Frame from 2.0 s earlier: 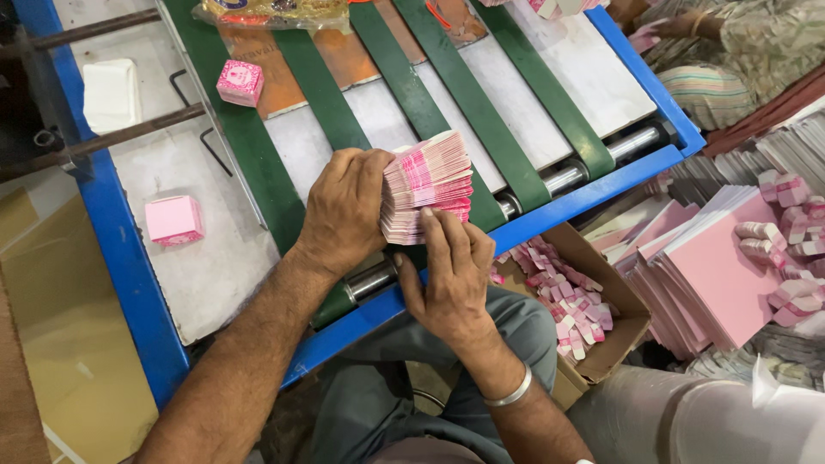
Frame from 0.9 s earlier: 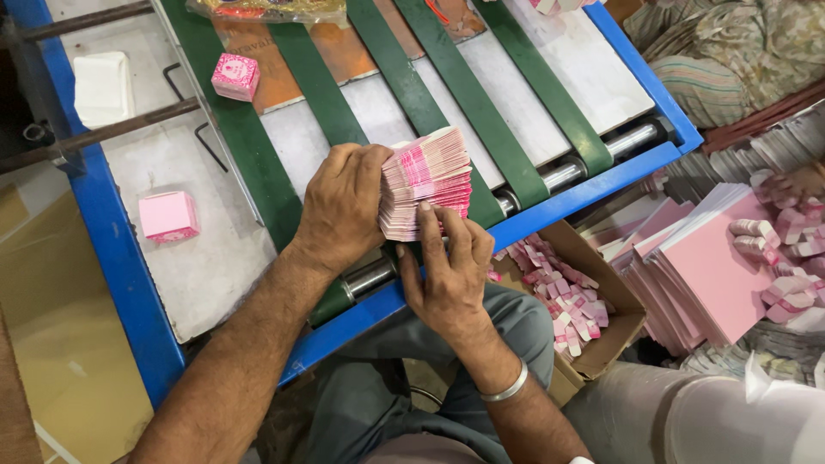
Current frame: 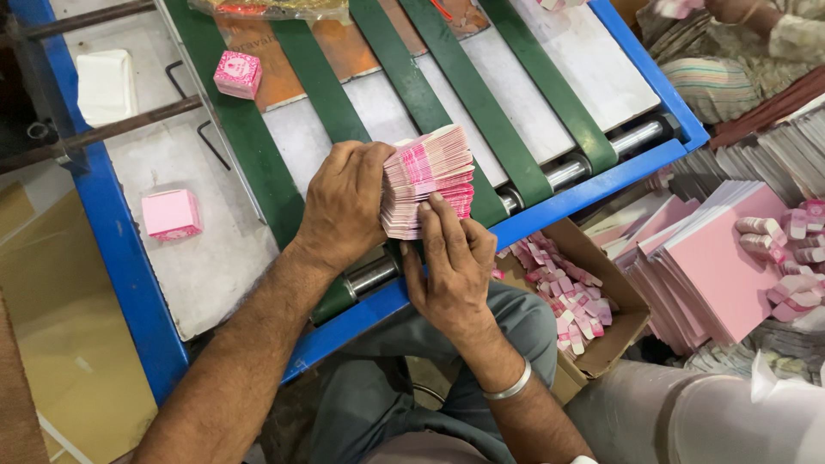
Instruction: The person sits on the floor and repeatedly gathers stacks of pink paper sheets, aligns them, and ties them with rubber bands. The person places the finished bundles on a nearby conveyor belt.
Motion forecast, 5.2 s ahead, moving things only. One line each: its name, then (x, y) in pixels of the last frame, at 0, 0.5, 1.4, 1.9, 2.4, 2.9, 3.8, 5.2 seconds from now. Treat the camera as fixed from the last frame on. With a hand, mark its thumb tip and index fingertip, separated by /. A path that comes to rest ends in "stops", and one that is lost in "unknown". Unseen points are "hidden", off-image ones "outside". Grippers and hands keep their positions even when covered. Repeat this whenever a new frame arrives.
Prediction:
right hand: (411, 241)/(424, 203) (409, 244)/(429, 199) (412, 239)/(429, 195) (414, 237)/(427, 196) (414, 235)/(427, 198) (405, 242)/(425, 195) stops

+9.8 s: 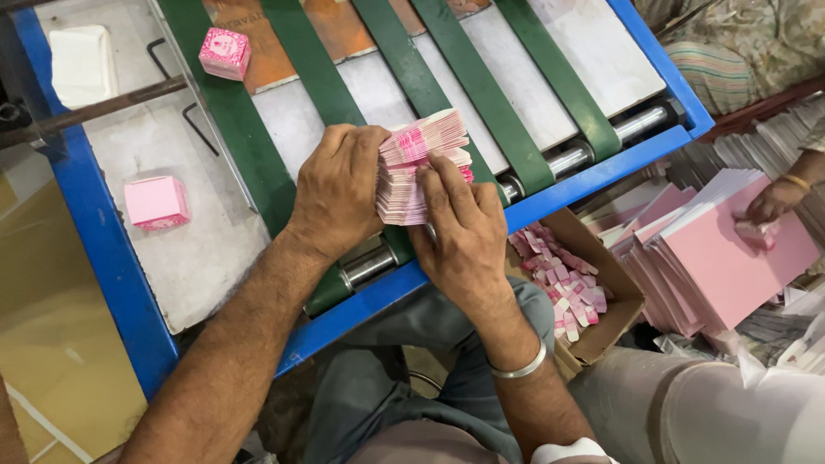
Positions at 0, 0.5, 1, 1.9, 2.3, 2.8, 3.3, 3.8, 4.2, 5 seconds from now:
right hand: (415, 217)/(423, 166) (416, 217)/(424, 167) (416, 215)/(424, 164) (416, 216)/(421, 151) (416, 214)/(421, 152) (416, 215)/(423, 157) (416, 216)/(422, 157) (412, 216)/(424, 147) stops

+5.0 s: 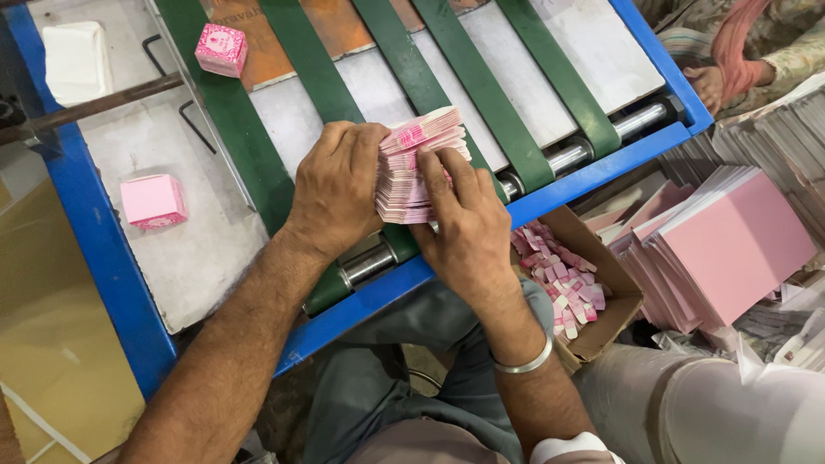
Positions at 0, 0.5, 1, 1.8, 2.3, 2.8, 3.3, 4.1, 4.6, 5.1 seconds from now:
thick stack of pink paper cartons: (420, 166) (413, 156) (397, 153) (389, 168) (388, 169) (393, 163) (422, 141) (413, 139) (400, 137) (404, 151)
thin bunch of pink paper cartons: hidden (412, 117) (399, 109) (409, 47) (421, 27) stops
left hand: (399, 176)/(383, 131) (402, 195)/(378, 124) (403, 222)/(371, 101) (392, 46)/(373, 60) (411, 11)/outside (388, 218)/(372, 120) (404, 197)/(377, 136) (404, 196)/(353, 106) (402, 190)/(351, 136) (411, 198)/(360, 127)
right hand: (415, 215)/(424, 149) (408, 206)/(411, 124) (404, 193)/(398, 124) (407, 203)/(409, 140) (406, 203)/(412, 147) (404, 195)/(417, 131) (425, 185)/(440, 92) (424, 184)/(450, 85) (417, 176)/(422, 100) (414, 180)/(419, 112)

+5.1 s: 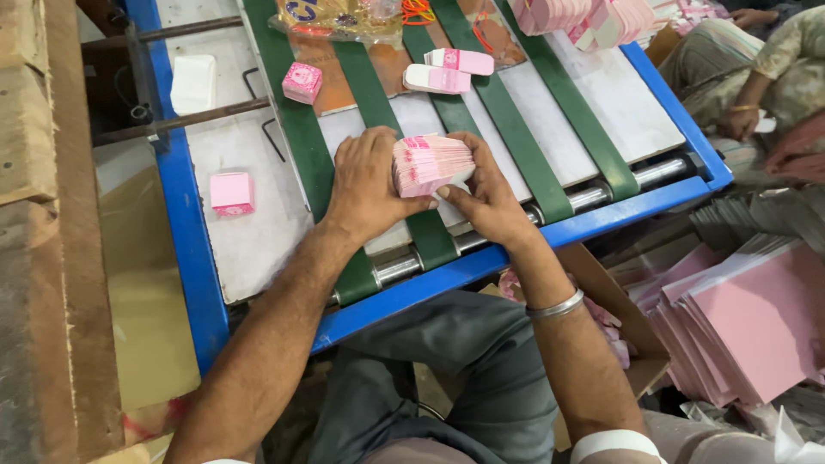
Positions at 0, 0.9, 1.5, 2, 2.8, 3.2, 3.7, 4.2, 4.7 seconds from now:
thick stack of pink paper cartons: (432, 165) (426, 171) (448, 163) (448, 166) (441, 160) (446, 162) (447, 170) (484, 377) (478, 408)
orange rubber band: (481, 36) (481, 36) (481, 36) (481, 36) (477, 31) (488, 19) (590, 257) (544, 356) (523, 398)
left hand: (433, 205)/(398, 141) (432, 216)/(408, 125) (457, 215)/(435, 143) (457, 206)/(432, 150) (459, 206)/(424, 138) (455, 205)/(425, 146) (462, 201)/(431, 150) (475, 396)/(498, 320) (474, 430)/(489, 369)
right hand: (438, 190)/(447, 136) (433, 202)/(433, 144) (448, 190)/(443, 138) (522, 34)/(523, 40) (489, 43)/(486, 44) (496, 27)/(500, 25) (589, 260)/(602, 259) (534, 365)/(548, 358) (513, 398)/(525, 376)

